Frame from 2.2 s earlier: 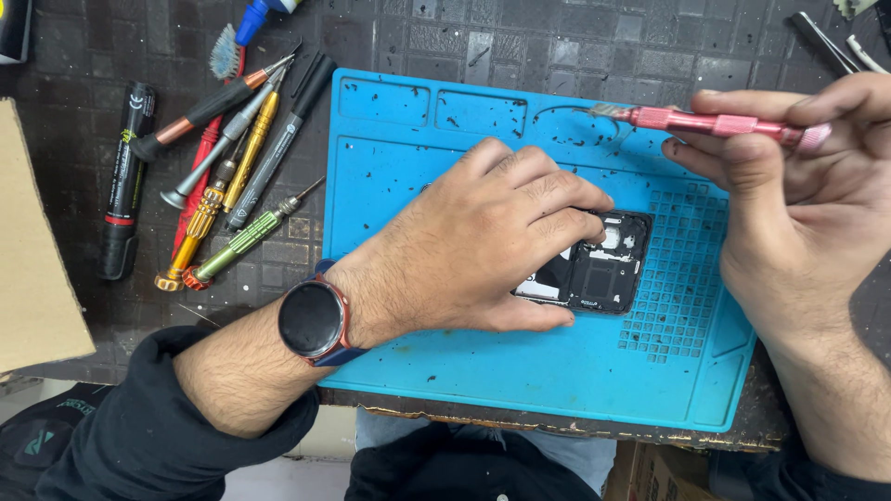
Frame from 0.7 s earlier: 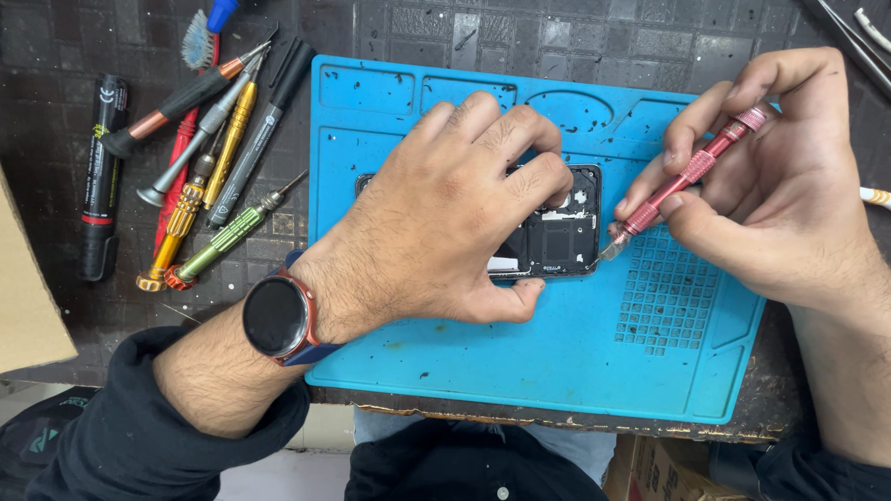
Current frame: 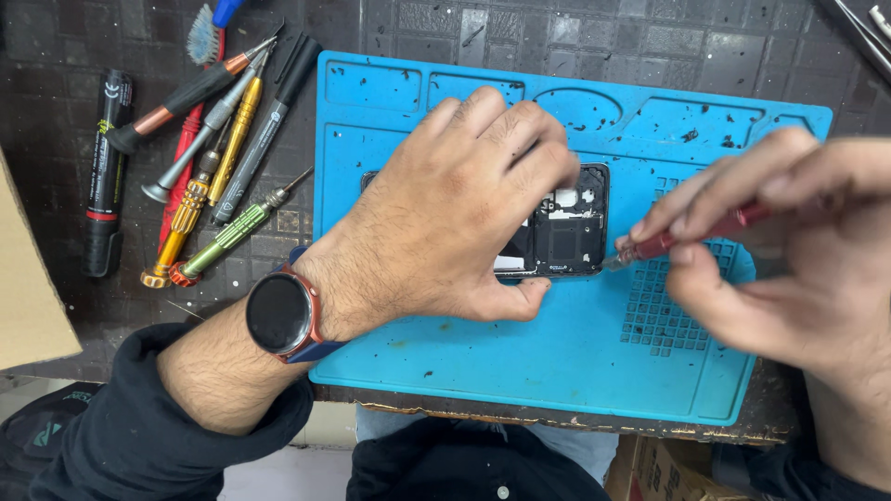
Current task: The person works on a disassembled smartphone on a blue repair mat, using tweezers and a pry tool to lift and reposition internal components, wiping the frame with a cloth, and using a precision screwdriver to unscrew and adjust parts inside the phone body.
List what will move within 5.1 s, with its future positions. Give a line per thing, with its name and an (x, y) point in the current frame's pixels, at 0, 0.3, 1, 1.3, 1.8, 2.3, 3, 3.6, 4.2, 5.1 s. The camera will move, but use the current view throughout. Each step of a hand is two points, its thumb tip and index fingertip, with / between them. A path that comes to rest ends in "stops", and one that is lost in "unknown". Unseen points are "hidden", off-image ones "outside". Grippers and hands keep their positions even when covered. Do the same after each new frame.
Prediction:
red-handled precision knife: (703, 231) (694, 285) (668, 315) (663, 304) (655, 305) (665, 306) (610, 303) (631, 302) (633, 305) (659, 298)
left hand: (530, 278)/(556, 168) (529, 281)/(566, 145) (531, 281)/(567, 143) (532, 280)/(568, 145) (531, 287)/(580, 153) (539, 285)/(588, 158) (524, 282)/(557, 169) (524, 280)/(561, 169) (528, 281)/(571, 166) (531, 279)/(575, 164)
right hand: (675, 232)/(779, 177) (654, 275)/(727, 248) (650, 357)/(703, 348) (658, 308)/(708, 317) (639, 325)/(696, 325) (644, 318)/(692, 331) (609, 317)/(629, 313) (609, 325)/(652, 315) (615, 321)/(651, 322) (632, 318)/(689, 303)

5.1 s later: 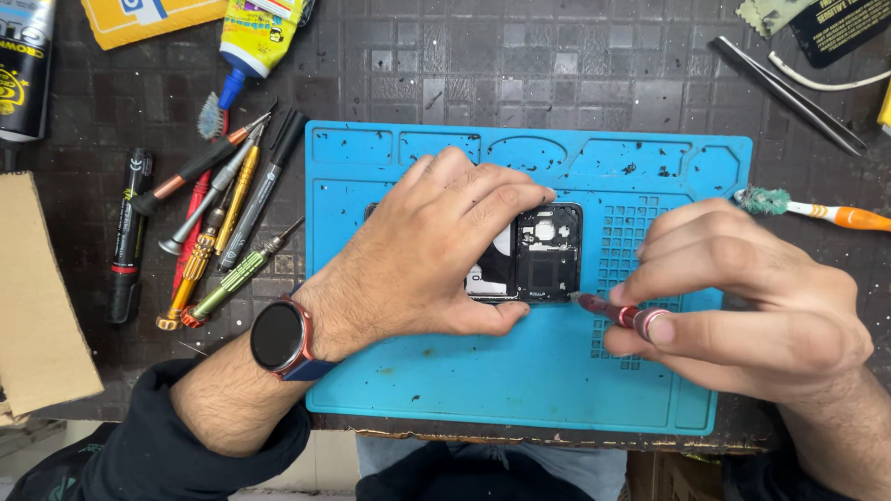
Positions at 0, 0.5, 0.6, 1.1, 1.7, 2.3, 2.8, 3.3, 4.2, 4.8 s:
disassembled black smartphone: (521, 257) (523, 260) (523, 259) (525, 259) (523, 260) (517, 262) (489, 238) (311, 157) (464, 245) (486, 248)
red-handled precision knife: (622, 315) (625, 319) (626, 325) (618, 325) (619, 308) (761, 193) (765, 159) (745, 160) (722, 148) (702, 151)
left hand: (513, 305)/(540, 197) (516, 307)/(541, 197) (515, 307)/(542, 197) (518, 308)/(542, 196) (517, 308)/(544, 196) (517, 313)/(521, 199) (506, 305)/(479, 159) (210, 176)/(354, 78) (452, 217)/(467, 137) (500, 224)/(507, 142)
right hand: (604, 335)/(646, 317) (608, 344)/(644, 328) (612, 338)/(644, 333) (615, 342)/(642, 339) (604, 312)/(662, 302) (744, 216)/(836, 155) (752, 181)/(812, 139) (721, 176)/(807, 147) (693, 173)/(757, 138) (685, 173)/(738, 139)

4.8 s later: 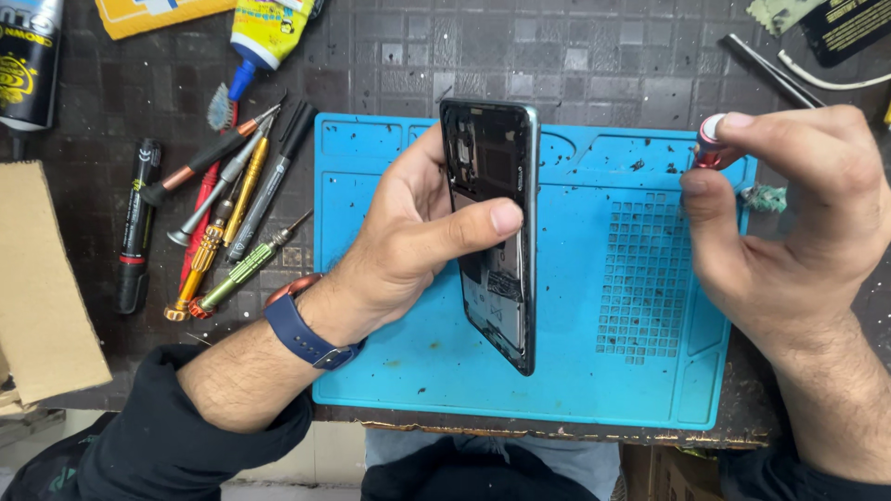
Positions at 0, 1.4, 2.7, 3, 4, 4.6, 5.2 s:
disassembled black smartphone: (493, 244) (514, 244) (534, 238) stops
red-handled precision knife: (709, 149) (718, 153) (665, 273) (675, 250) (664, 217) (649, 230) (641, 230)
left hand: (507, 219)/(514, 138) (524, 228)/(524, 149) (537, 236)/(527, 146) (538, 238)/(527, 157) (538, 232)/(530, 145) (538, 235)/(527, 153) (536, 235)/(522, 151)
right hand: (691, 171)/(745, 137) (709, 160)/(755, 111) (599, 251)/(606, 237) (606, 250)/(606, 238) (634, 232)/(626, 236) (605, 249)/(603, 241) (598, 249)/(604, 248)

